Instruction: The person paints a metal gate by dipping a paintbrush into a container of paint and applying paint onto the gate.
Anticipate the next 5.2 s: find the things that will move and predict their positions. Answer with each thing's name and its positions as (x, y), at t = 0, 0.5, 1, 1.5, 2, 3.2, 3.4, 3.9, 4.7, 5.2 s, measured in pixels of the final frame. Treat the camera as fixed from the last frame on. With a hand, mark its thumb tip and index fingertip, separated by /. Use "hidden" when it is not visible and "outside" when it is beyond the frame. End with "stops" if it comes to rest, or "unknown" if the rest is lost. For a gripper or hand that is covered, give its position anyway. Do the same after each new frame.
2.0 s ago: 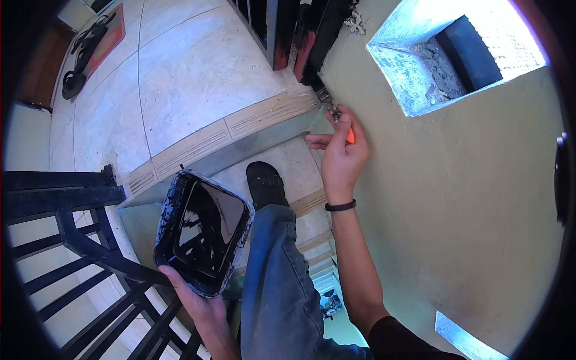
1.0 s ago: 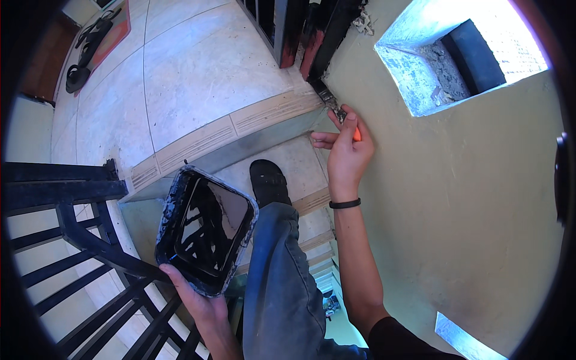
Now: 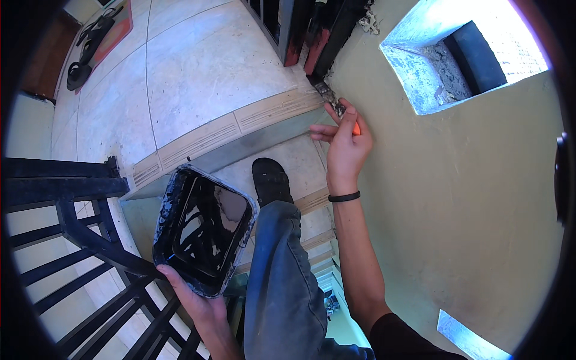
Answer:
rectangular container of black paint: (205, 230) (202, 231) (206, 236) (206, 248) (209, 258) (221, 249) (218, 246) (216, 238) (210, 129) (180, 179)
paintbrush with orange handle: (335, 103) (348, 97) (336, 105) (328, 105) (353, 172) (259, 225) (191, 287) (209, 264) (380, 25) (306, 50)
left hand: (155, 267)/(168, 238) (155, 267)/(167, 238) (158, 272)/(170, 244) (164, 285)/(175, 258) (173, 296)/(187, 268) (195, 279)/(205, 256) (190, 276)/(203, 253) (189, 272)/(204, 246) (172, 160)/(197, 147) (153, 208)/(173, 192)
right hand: (354, 109)/(340, 103) (361, 107)/(352, 97) (345, 113)/(342, 103) (337, 113)/(335, 102) (390, 187)/(378, 164) (313, 264)/(297, 184) (170, 282)/(189, 269) (186, 256)/(216, 244) (434, 10)/(400, 17) (292, 46)/(308, 46)

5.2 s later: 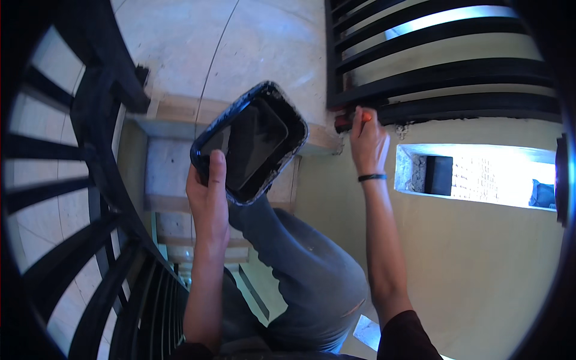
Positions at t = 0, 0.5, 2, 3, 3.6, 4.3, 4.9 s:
rectangular container of black paint: (249, 142) (227, 179) (216, 194) (217, 195) (218, 198) (215, 199) (215, 202)
paintbrush with orange handle: (362, 117) (362, 89) (349, 96) (350, 101) (353, 108) (350, 107) (329, 121)
left hand: (213, 151)/(217, 147) (191, 189)/(199, 180) (176, 209)/(187, 198) (177, 210)/(190, 198) (177, 213)/(189, 200) (175, 218)/(186, 202) (172, 222)/(184, 207)
right hand: (358, 110)/(363, 115) (353, 86)/(365, 96) (341, 94)/(352, 102) (343, 98)/(355, 106) (347, 104)/(357, 111) (345, 103)/(356, 109) (329, 119)/(343, 124)

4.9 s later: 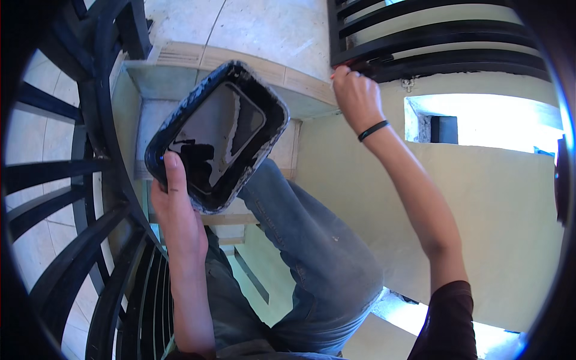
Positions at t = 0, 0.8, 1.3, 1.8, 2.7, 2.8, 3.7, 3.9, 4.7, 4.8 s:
rectangular container of black paint: (218, 137) (223, 140) (230, 140) (226, 140) (230, 140) (230, 140) (227, 140) (233, 139) (228, 136) (224, 139)
paintbrush with orange handle: (337, 74) (392, 60) (392, 56) (386, 53) (366, 54) (364, 55) (368, 49) (384, 48) (385, 82) (404, 84)
left hand: (166, 153)/(181, 147) (179, 154)/(186, 150) (189, 154)/(194, 150) (188, 154)/(193, 149) (189, 155)/(194, 148) (189, 155)/(194, 149) (185, 153)/(194, 151) (188, 153)/(195, 151) (183, 152)/(192, 146) (180, 153)/(189, 148)
right hand: (337, 72)/(351, 77) (397, 47)/(398, 62) (396, 38)/(398, 54) (390, 34)/(394, 53) (365, 53)/(368, 52) (365, 53)/(367, 52) (366, 52)/(371, 52) (380, 48)/(387, 48) (392, 85)/(392, 81) (404, 89)/(407, 82)

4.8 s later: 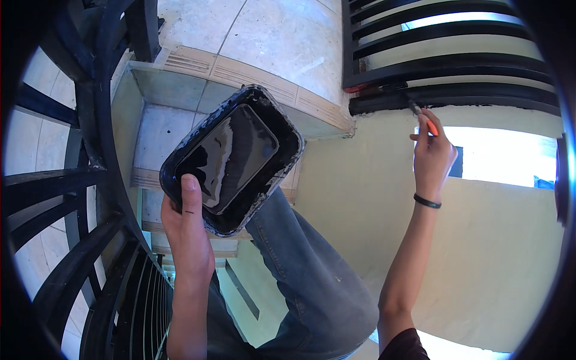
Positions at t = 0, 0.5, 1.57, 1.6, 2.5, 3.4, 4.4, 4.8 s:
rectangular container of black paint: (232, 160) (236, 157) (245, 152) (245, 152) (210, 162) (210, 162) (224, 162) (223, 163)
paintbrush with orange handle: (420, 114) (383, 129) (393, 94) (388, 94) (364, 142) (376, 138) (362, 139) (358, 143)
left hand: (184, 173)/(193, 164) (179, 172)/(189, 162) (189, 165)/(199, 158) (188, 166)/(199, 157) (148, 182)/(163, 160) (154, 181)/(162, 157) (169, 189)/(177, 157) (171, 189)/(177, 155)
right hand: (420, 119)/(423, 112) (379, 138)/(388, 123) (401, 85)/(402, 97) (394, 83)/(396, 94) (367, 151)/(368, 145) (385, 154)/(373, 144) (372, 146)/(359, 138) (367, 153)/(355, 144)

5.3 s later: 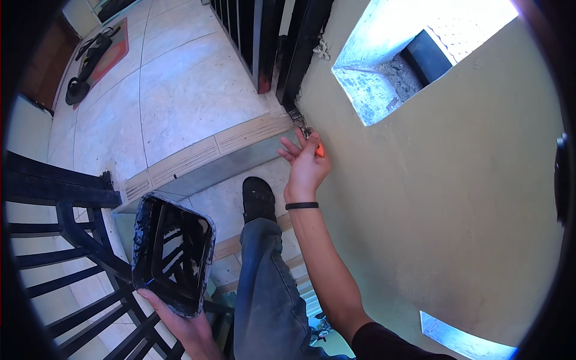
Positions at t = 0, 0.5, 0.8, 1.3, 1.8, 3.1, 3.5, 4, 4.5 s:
rectangular container of black paint: (173, 254) (174, 257) (178, 261) (170, 266) (173, 257) (208, 230) (202, 220) (202, 178) (194, 180)
paintbrush with orange handle: (304, 129) (314, 100) (318, 105) (285, 117) (277, 101) (218, 214) (214, 231) (285, 120) (284, 88)
left hand: (136, 292)/(148, 265) (139, 294)/(151, 269) (142, 298)/(153, 271) (139, 301)/(150, 275) (138, 291)/(152, 266) (173, 259)/(189, 243) (169, 248)/(185, 233) (168, 204)/(186, 193) (155, 208)/(174, 190)
right hand: (318, 131)/(308, 127) (334, 111)/(318, 103) (335, 123)/(320, 110) (299, 121)/(291, 117) (278, 108)/(281, 94) (208, 202)/(220, 207) (220, 235)/(226, 222) (331, 131)/(302, 122) (290, 95)/(296, 82)

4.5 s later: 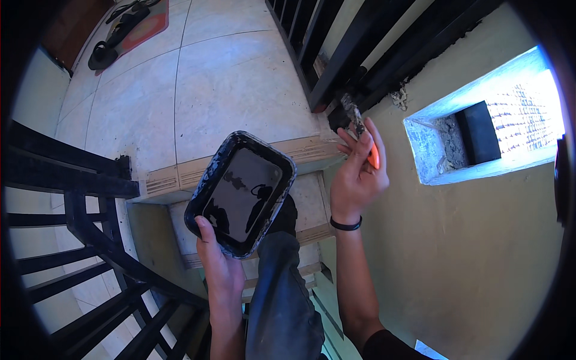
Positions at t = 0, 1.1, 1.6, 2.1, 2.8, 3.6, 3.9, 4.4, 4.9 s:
rectangular container of black paint: (240, 193) (228, 213) (230, 216) (228, 220) (227, 224) stops
paintbrush with orange handle: (358, 125) (340, 143) (344, 141) (357, 131) (349, 126) (347, 138) (345, 141) (345, 135) (342, 141)
left hand: (195, 219)/(213, 198) (183, 244)/(200, 217) (182, 247)/(202, 220) (181, 251)/(199, 223) (179, 256)/(194, 227) (177, 257)/(192, 227) stops
right hand: (365, 136)/(369, 121) (340, 150)/(346, 138) (351, 152)/(351, 138) (360, 141)/(361, 125) (354, 139)/(355, 124) (358, 144)/(350, 135) (356, 146)/(348, 136) (362, 143)/(351, 131) (355, 146)/(347, 135)

